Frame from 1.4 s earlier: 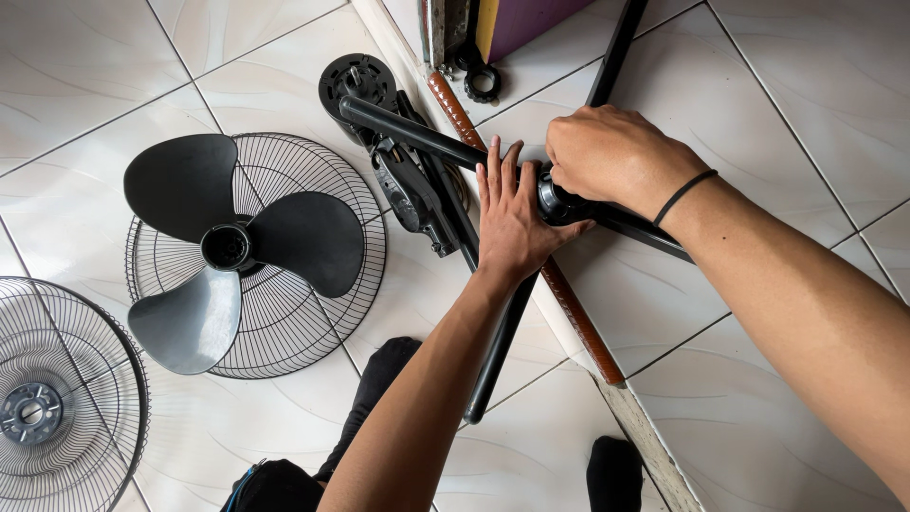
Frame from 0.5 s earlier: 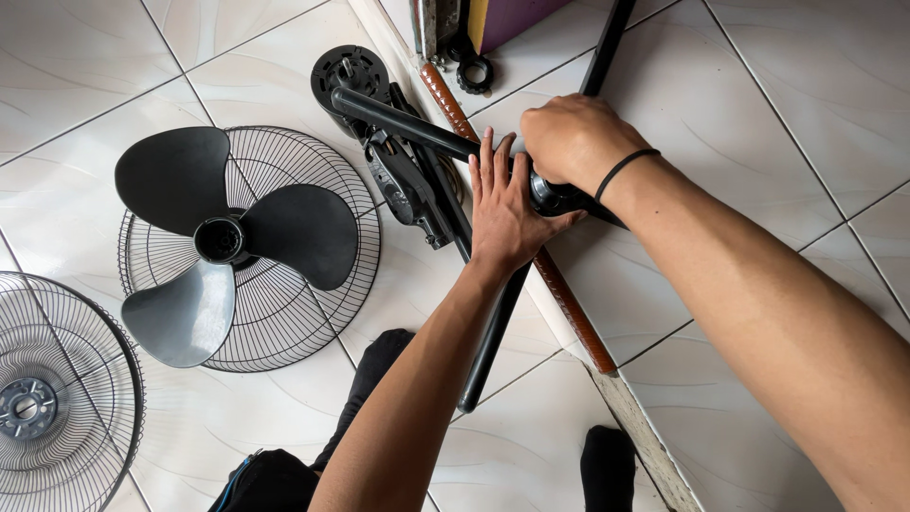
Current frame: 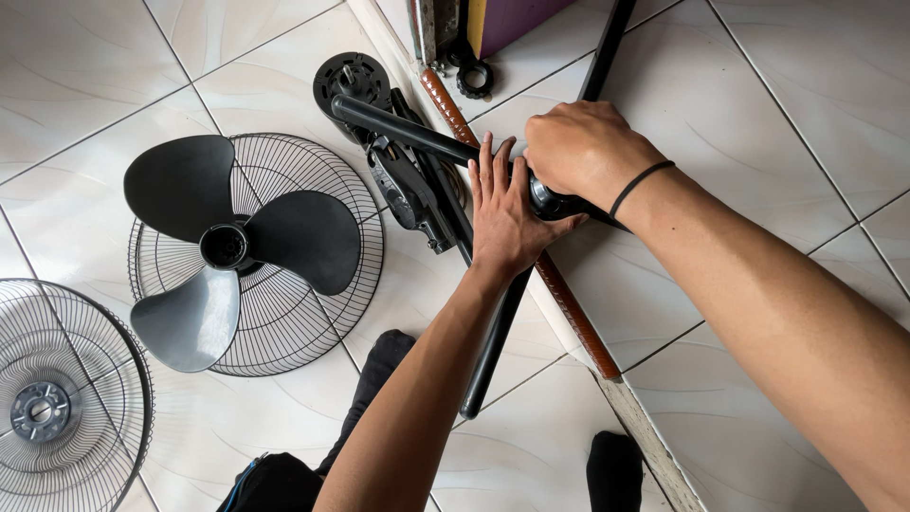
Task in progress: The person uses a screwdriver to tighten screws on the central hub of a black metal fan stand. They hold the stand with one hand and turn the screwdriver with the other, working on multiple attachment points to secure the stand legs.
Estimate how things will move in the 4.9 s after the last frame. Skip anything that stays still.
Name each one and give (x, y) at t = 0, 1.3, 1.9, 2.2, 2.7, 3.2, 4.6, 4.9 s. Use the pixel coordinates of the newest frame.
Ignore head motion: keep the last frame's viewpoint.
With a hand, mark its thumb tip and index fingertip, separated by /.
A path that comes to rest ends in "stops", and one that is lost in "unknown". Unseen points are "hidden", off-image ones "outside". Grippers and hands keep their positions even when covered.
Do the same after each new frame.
right hand: (554, 159)/(564, 163) (550, 149)/(571, 156) (563, 163)/(567, 164) (589, 191)/(594, 194) (572, 202)/(579, 203) (572, 197)/(579, 201) (560, 202)/(573, 191) (568, 185)/(590, 192)

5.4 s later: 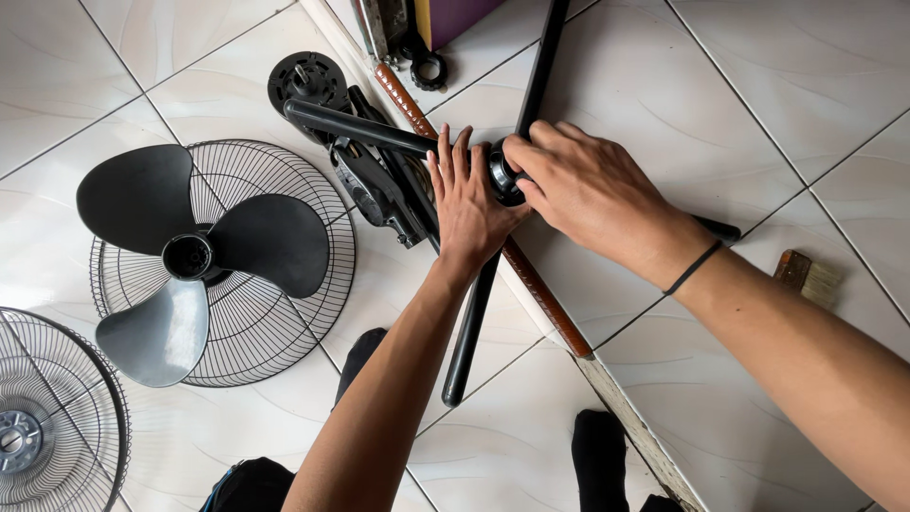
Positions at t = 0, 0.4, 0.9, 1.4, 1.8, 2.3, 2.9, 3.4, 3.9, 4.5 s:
small screwdriver with metal shaft: hidden hidden hidden hidden hidden hidden hidden hidden (562, 162) (552, 147)
right hand: (513, 184)/(523, 158) (514, 183)/(533, 170) (512, 178)/(533, 166) (518, 171)/(535, 167) (514, 179)/(533, 169) (519, 175)/(543, 172) (523, 187)/(535, 176) (529, 199)/(534, 185) (593, 157)/(598, 171) (560, 136)/(554, 139)

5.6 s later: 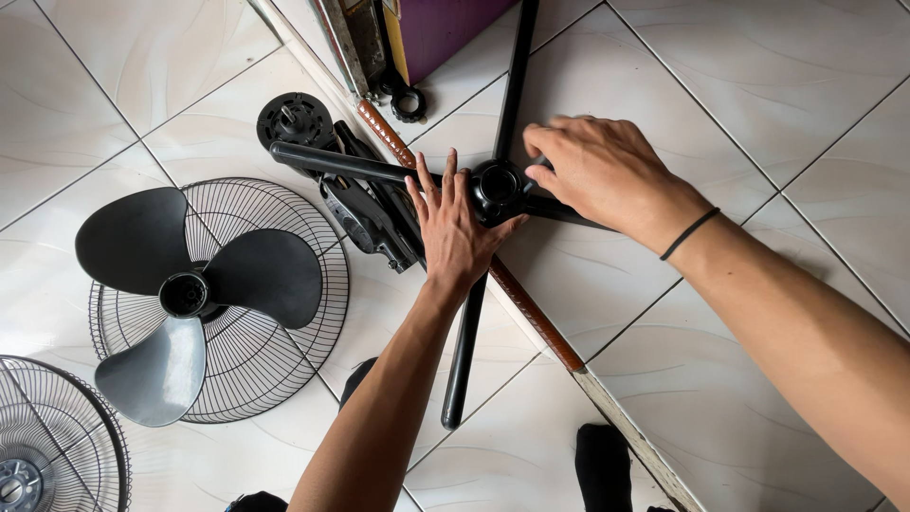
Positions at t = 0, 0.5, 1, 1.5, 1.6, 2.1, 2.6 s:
small screwdriver with metal shaft: (540, 166) (534, 169) (540, 155) (519, 157) (516, 159) (511, 159) (514, 145)
right hand: (527, 171)/(545, 155) (523, 177)/(531, 161) (553, 155)/(552, 159) (540, 151)/(540, 162) (538, 149)/(540, 164) (518, 130)/(521, 142) (507, 132)/(525, 129)

